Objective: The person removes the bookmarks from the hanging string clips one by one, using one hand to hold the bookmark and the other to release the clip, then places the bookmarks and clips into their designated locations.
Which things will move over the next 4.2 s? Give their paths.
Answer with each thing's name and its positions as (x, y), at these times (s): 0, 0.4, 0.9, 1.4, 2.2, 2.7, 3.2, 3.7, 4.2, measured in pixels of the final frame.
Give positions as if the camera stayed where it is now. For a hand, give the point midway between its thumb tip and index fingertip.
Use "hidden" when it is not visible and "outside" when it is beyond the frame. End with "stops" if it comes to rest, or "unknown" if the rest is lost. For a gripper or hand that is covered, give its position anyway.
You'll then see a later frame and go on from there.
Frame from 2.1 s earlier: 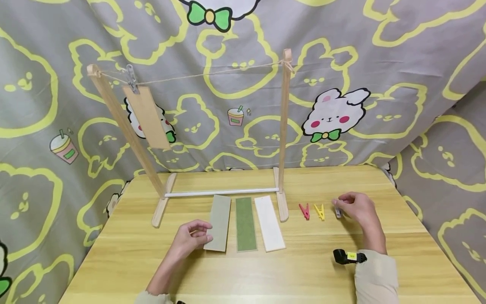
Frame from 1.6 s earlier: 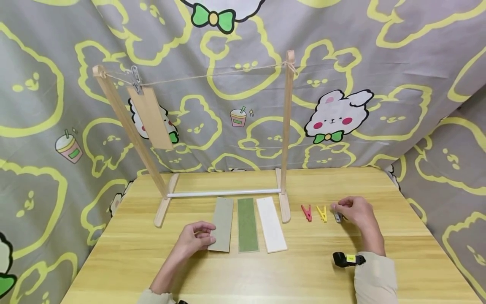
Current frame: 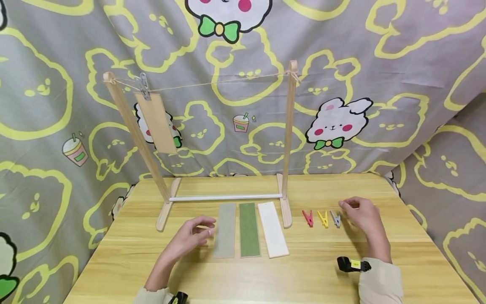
left hand: (214, 227) (211, 219) (201, 199) (196, 193) (178, 186) (169, 182) (161, 180) (155, 176) (146, 169)
right hand: (345, 204) (344, 199) (344, 191) (343, 189) (321, 184) (311, 183) (296, 183) (280, 179) (255, 167)

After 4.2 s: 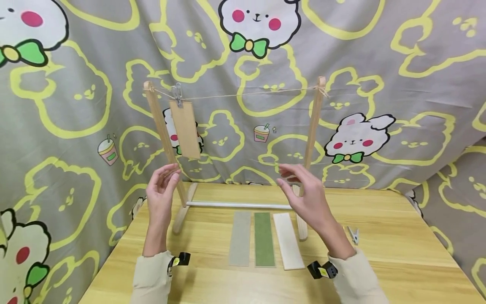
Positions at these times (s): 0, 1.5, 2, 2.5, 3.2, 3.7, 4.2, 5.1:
tan bookmark: (185, 130) (185, 130) (184, 134) (182, 136) (181, 136) (181, 135) (179, 137) (182, 144)
gray clothespin: (178, 95) (178, 95) (178, 95) (178, 95) (178, 98) (176, 100) (177, 93) (192, 97)
left hand: (173, 171) (179, 153) (178, 156) (176, 158) (174, 158) (175, 158) (173, 159) (177, 167)
right hand: (279, 175) (227, 127) (198, 107) (183, 93) (173, 93) (171, 89) (170, 79) (188, 88)

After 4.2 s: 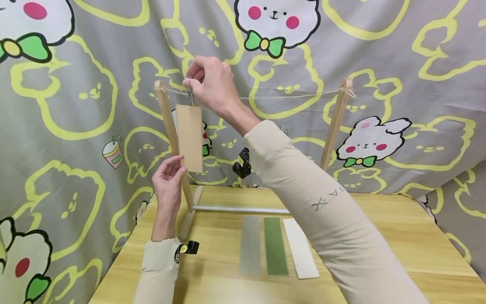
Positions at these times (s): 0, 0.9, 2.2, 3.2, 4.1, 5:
tan bookmark: (190, 139) (193, 147) (204, 164) (216, 168) (230, 171) (248, 179)
gray clothespin: (190, 93) (209, 97) (254, 156) (282, 182) (329, 192) (361, 194)
left hand: (183, 163) (188, 171) (200, 190) (210, 195) (225, 199) (241, 203)
right hand: (185, 78) (206, 88) (252, 150) (285, 179) (334, 192) (366, 193)

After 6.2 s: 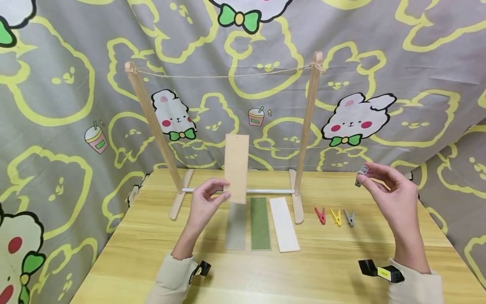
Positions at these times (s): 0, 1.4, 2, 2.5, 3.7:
tan bookmark: (236, 169) (214, 195) (211, 205) (211, 212) (214, 222)
gray clothespin: (361, 176) (375, 188) (370, 197) (368, 207) (366, 220)
left hand: (228, 190) (206, 214) (203, 224) (203, 230) (207, 237)
right hand: (367, 173) (379, 182) (374, 191) (372, 198) (369, 212)

